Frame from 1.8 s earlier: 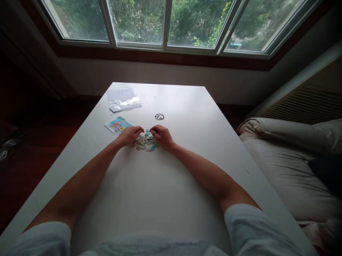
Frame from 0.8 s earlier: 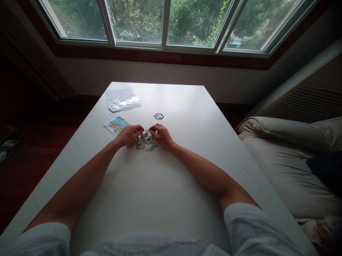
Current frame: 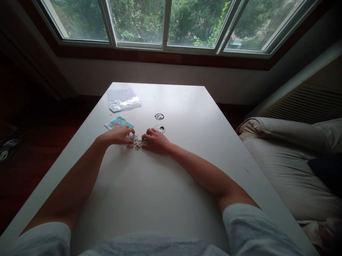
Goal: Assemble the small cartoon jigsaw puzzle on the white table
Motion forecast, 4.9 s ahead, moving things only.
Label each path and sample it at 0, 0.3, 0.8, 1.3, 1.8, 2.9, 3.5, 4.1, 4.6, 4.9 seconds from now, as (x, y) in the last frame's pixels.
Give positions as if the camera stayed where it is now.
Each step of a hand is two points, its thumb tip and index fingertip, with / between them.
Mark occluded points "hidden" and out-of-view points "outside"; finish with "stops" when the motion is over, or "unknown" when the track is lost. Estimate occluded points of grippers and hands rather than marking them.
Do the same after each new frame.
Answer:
pile of small jigsaw pieces: (138, 143) (139, 144) (142, 144) (144, 146) (145, 146) (155, 147) stops
left hand: (133, 143)/(134, 135) (135, 144)/(138, 139) (138, 142)/(140, 142) (141, 141)/(139, 140) (141, 142)/(138, 141) (153, 149)/(153, 145) (152, 143)/(152, 144) (149, 143)/(151, 143) stops
right hand: (142, 146)/(143, 139) (143, 141)/(145, 139) (147, 134)/(147, 136) (148, 133)/(147, 132) (151, 130)/(148, 131) (161, 120)/(159, 125) stops

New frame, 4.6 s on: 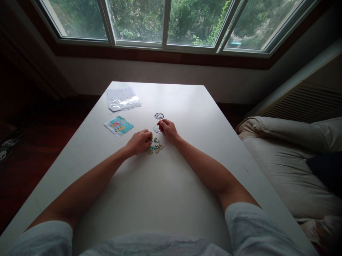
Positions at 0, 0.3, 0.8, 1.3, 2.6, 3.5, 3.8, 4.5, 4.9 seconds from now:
pile of small jigsaw pieces: (155, 146) (155, 146) (155, 146) (155, 146) (136, 140) (146, 149) (144, 149) (141, 147) (141, 146)
left hand: (149, 141)/(151, 142) (149, 140)/(150, 141) (149, 139)/(151, 140) (150, 138)/(151, 139) (157, 146)/(159, 145) (152, 138)/(146, 142) (151, 136)/(146, 140) (146, 133)/(145, 135) (145, 135)/(146, 134)

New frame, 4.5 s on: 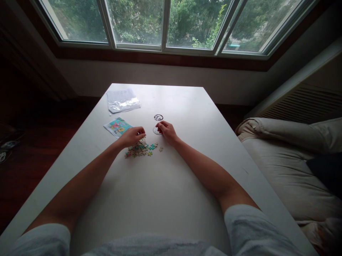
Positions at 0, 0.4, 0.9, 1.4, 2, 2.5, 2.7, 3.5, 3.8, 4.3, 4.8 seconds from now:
left hand: (145, 135)/(144, 136) (145, 136)/(146, 136) (144, 133)/(144, 135) (141, 133)/(144, 133) (140, 150)/(145, 137) (141, 145)/(145, 142) (141, 141)/(144, 141) (144, 137)/(138, 141) (143, 138)/(138, 141) (138, 137)/(141, 138) (139, 135)/(141, 137)

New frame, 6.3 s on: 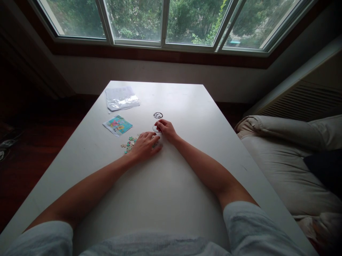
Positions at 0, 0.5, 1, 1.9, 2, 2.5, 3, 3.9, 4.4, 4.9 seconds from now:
pile of small jigsaw pieces: (132, 144) (130, 144) (133, 143) (145, 143) (145, 143) (147, 142) (150, 137) (151, 133) (152, 133) (149, 129)
left hand: (160, 147)/(160, 141) (155, 144)/(158, 139) (158, 147)/(160, 146) (146, 144)/(148, 131) (145, 147)/(146, 132) (153, 153)/(151, 133) (153, 142)/(152, 130) (155, 137)/(151, 124) (158, 135)/(155, 125) (151, 126)/(152, 122)
right hand: (157, 122)/(156, 126) (157, 122)/(156, 126) (157, 122)/(156, 126) (155, 123)/(155, 126) (155, 123)/(154, 126) (150, 127)/(146, 124) (157, 118)/(149, 118) (168, 115)/(161, 114) stops

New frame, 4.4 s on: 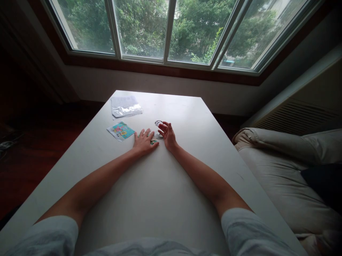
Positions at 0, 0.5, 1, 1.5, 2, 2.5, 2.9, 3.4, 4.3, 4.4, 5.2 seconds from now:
pile of small jigsaw pieces: (153, 141) (149, 136) (146, 132) (149, 134) (146, 134) (148, 135) (148, 134) (146, 135) hidden hidden (140, 132)
colorful cartoon picture card: (121, 131) (121, 131) (121, 131) (121, 131) (121, 131) (123, 128) (126, 127) (123, 126) stops
left hand: (159, 143)/(155, 132) (152, 134)/(153, 129) (151, 133)/(152, 130) (153, 136)/(154, 133) (151, 135)/(148, 127) (152, 137)/(152, 129) (151, 136)/(151, 129) (151, 136)/(149, 127) (151, 135)/(152, 133) (150, 134)/(152, 133) (157, 147)/(159, 140)
right hand: (170, 123)/(164, 123) (170, 123)/(163, 123) (170, 124)/(163, 123) (170, 124)/(163, 123) (169, 124)/(162, 124) (169, 124)/(161, 125) (169, 124)/(161, 125) (168, 124)/(161, 125) (166, 125)/(160, 127) (164, 127)/(160, 129) (163, 149)/(165, 138)

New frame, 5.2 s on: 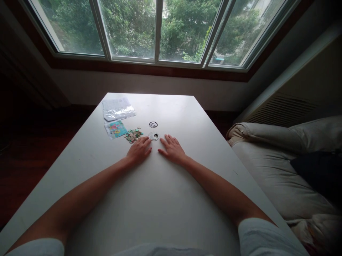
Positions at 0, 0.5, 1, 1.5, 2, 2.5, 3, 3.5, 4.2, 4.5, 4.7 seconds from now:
left hand: (152, 148)/(154, 142) (154, 154)/(153, 138) (154, 158)/(155, 141) (153, 162)/(156, 142) unknown
right hand: (158, 150)/(160, 139) (156, 155)/(158, 139) (156, 156)/(157, 141) (156, 160)/(156, 142) unknown

